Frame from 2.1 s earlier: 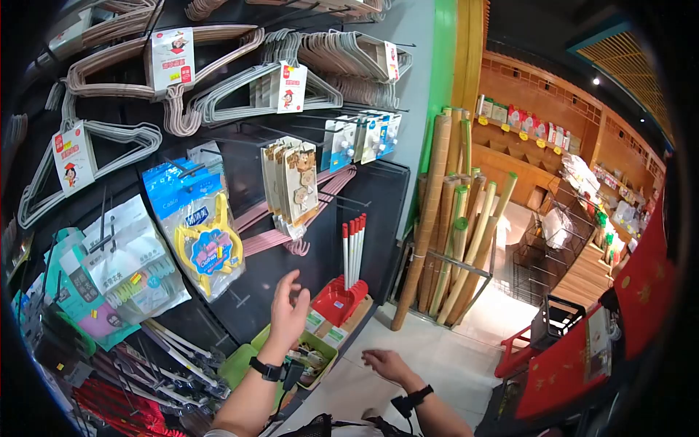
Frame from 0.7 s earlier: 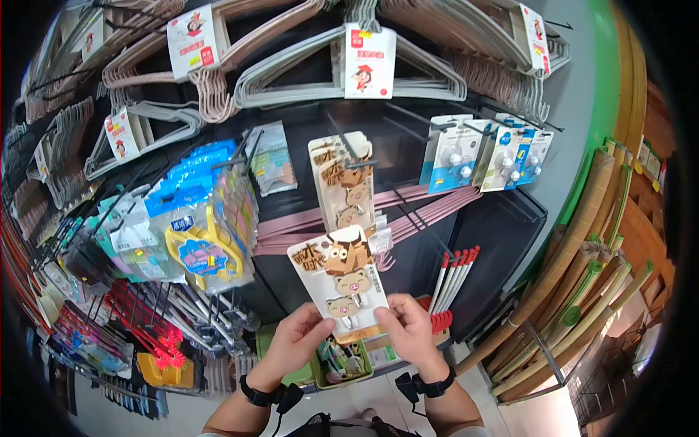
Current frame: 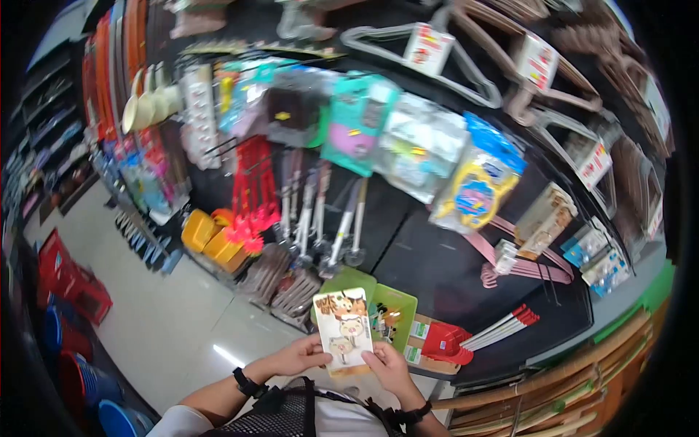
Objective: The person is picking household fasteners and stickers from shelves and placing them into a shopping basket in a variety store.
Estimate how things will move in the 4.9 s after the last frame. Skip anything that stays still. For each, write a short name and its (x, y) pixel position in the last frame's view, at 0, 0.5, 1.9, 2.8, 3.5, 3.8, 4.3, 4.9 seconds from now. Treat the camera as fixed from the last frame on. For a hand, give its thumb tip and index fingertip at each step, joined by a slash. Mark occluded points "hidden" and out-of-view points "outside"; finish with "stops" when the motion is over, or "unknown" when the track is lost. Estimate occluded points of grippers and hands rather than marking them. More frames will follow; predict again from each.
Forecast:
pig-face adhesive hook pack: (344, 332) (175, 327) (50, 243) (38, 234) (53, 254) (53, 254) (48, 248) hidden
left hand: (328, 351)/(337, 336) (184, 352)/(183, 331) (53, 254)/(56, 252) (40, 235)/(41, 238) (57, 254)/(58, 254) (57, 254)/(58, 253) (52, 246)/(52, 247) (61, 221)/(64, 221)
right hand: (362, 350)/(362, 344) (209, 336)/(209, 331) (57, 238)/(60, 239) (54, 209)/(57, 211) (56, 212)/(59, 215) (56, 216)/(59, 218) (62, 220)/(64, 224) (85, 237)/(88, 242)

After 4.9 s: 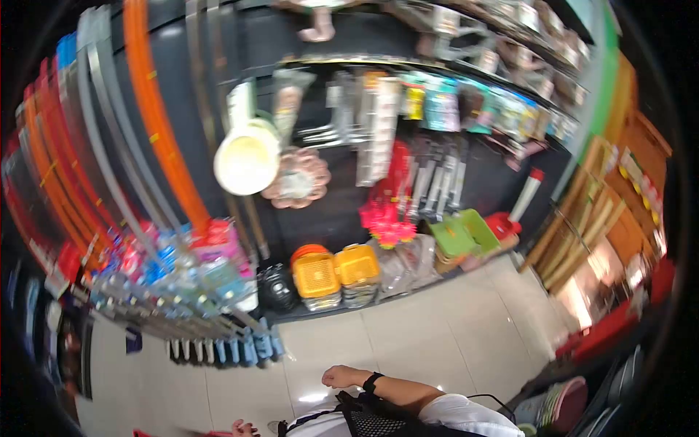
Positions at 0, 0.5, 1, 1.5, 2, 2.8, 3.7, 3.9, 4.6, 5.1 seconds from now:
pig-face adhesive hook pack: hidden (529, 122) (529, 122) (529, 122) (529, 122) (529, 122) (539, 123) (543, 126) (528, 199) (506, 274)
left hand: (241, 424)/(237, 419) (330, 352)/(328, 347) (406, 278)/(405, 275) (474, 249)/(472, 248) (499, 215)/(498, 214) (532, 151)/(530, 148) (547, 126)/(545, 124) (550, 129)/(548, 127) (534, 199)/(531, 201) (518, 277)/(516, 281)
right hand: (322, 382)/(324, 383) (410, 350)/(406, 354) (462, 313)/(458, 317) (509, 270)/(504, 275) (521, 236)/(517, 241) (545, 151)/(543, 150) (549, 126)/(548, 124) (553, 128)/(551, 127) (538, 198)/(535, 198) (528, 246)/(527, 247)

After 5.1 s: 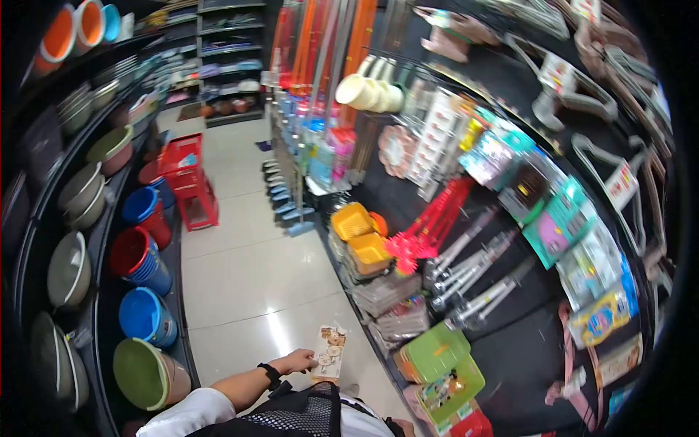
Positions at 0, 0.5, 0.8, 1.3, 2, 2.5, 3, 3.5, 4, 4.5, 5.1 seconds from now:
pig-face adhesive hook pack: (329, 353) (266, 314) (259, 249) (232, 194) (198, 146) (179, 130) (176, 149) (175, 155) (174, 142) hidden hidden
left hand: (319, 364)/(315, 365) (261, 326)/(263, 328) (251, 260)/(255, 262) (225, 199)/(229, 202) (192, 147)/(195, 149) (178, 132)/(179, 133) (177, 152)/(179, 151) (179, 158)/(179, 161) (178, 144)/(179, 146) (208, 124)/(208, 127) (260, 165)/(257, 169)
right hand: (390, 420)/(389, 422) (357, 342)/(356, 345) (305, 251)/(303, 257) (244, 192)/(245, 198) (208, 144)/(209, 147) (210, 124)/(210, 128) (218, 124)/(219, 128) (209, 129)/(211, 133) (213, 136)/(214, 141) (233, 165)/(231, 168) (251, 209)/(248, 213)

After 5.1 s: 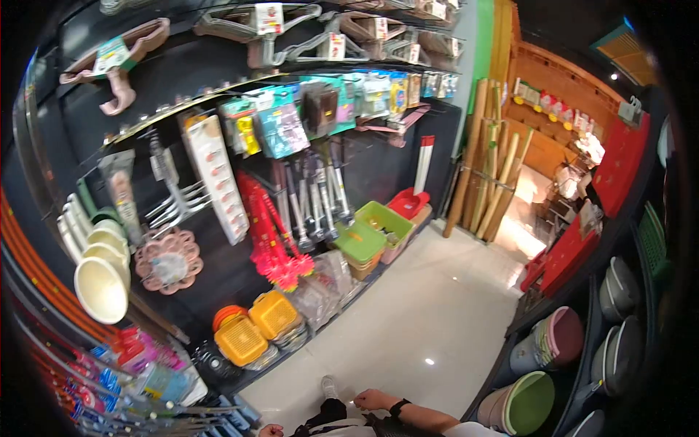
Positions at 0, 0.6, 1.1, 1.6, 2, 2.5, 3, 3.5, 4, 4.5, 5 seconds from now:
pig-face adhesive hook pack: (414, 90) (414, 90) (414, 90) (414, 90) (414, 90) (414, 90) (412, 82) (427, 86) (439, 121) (449, 209) (449, 288)
left hand: (278, 427)/(281, 430) (327, 312)/(329, 311) (386, 267)/(384, 267) (413, 205)/(412, 205) (419, 142)/(418, 139) (420, 101)/(414, 95) (420, 86)/(418, 84) (435, 88)/(431, 87) (444, 125)/(441, 124) (459, 214)/(457, 215) (461, 285)/(459, 286)
right hand: (354, 401)/(355, 405) (398, 331)/(396, 335) (444, 261)/(441, 268) (447, 228)/(445, 234) (442, 167)/(439, 170) (429, 97)/(427, 95) (424, 86)/(422, 87) (440, 89)/(437, 90) (451, 121)/(449, 122) (459, 196)/(455, 199) (435, 230)/(439, 228)

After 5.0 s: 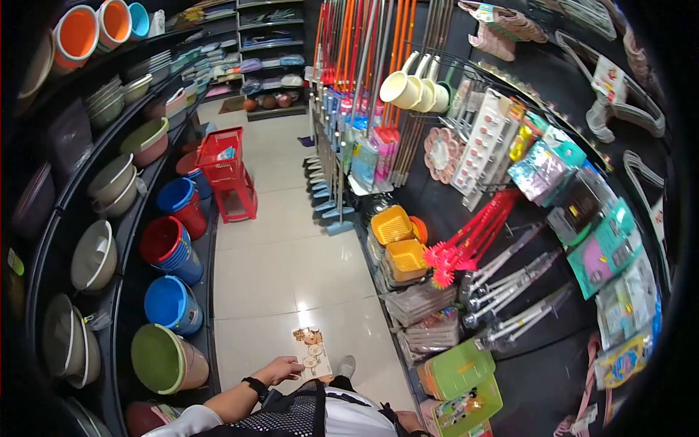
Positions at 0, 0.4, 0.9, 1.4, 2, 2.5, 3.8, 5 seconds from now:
pig-face adhesive hook pack: (312, 354) (300, 298) (253, 228) (233, 169) (216, 124) (212, 134) (224, 110) hidden
left hand: (303, 368)/(305, 368) (294, 312)/(297, 313) (250, 238)/(253, 238) (230, 179)/(232, 180) (215, 130)/(216, 130) (213, 139)/(214, 140) (241, 119)/(239, 119) (360, 229)/(361, 231)
right hand: (395, 411)/(395, 419) (395, 342)/(393, 345) (350, 274)/(348, 278) (311, 224)/(311, 228) (295, 152)/(294, 155) (275, 151)/(279, 156) (270, 164)/(269, 169) (313, 285)/(312, 287)

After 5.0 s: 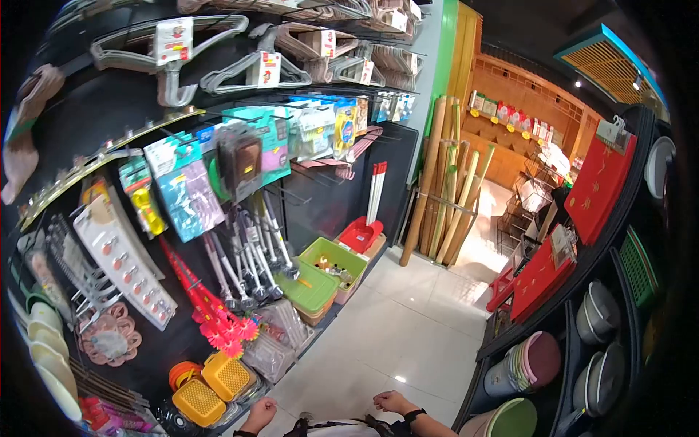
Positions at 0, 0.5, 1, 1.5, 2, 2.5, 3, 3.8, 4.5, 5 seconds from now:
pig-face adhesive hook pack: (362, 115) (362, 115) (362, 115) (362, 115) (362, 115) (358, 108) (373, 111) (392, 155) (387, 297) (396, 398)
left hand: (275, 407)/(275, 405) (328, 338)/(328, 336) (353, 284)/(352, 285) (364, 210)/(362, 210) (380, 145)/(374, 137) (370, 116)/(360, 111) (381, 114)/(377, 112) (398, 156)/(396, 156) (410, 298)/(407, 299) (411, 389)/(410, 388)
right hand: (375, 398)/(372, 400) (397, 329)/(395, 334) (397, 245)/(394, 249) (388, 171)/(385, 173) (379, 117)/(378, 114) (374, 112)/(371, 111) (391, 112)/(387, 113) (409, 149)/(407, 150) (401, 268)/(396, 273) (363, 318)/(363, 319)

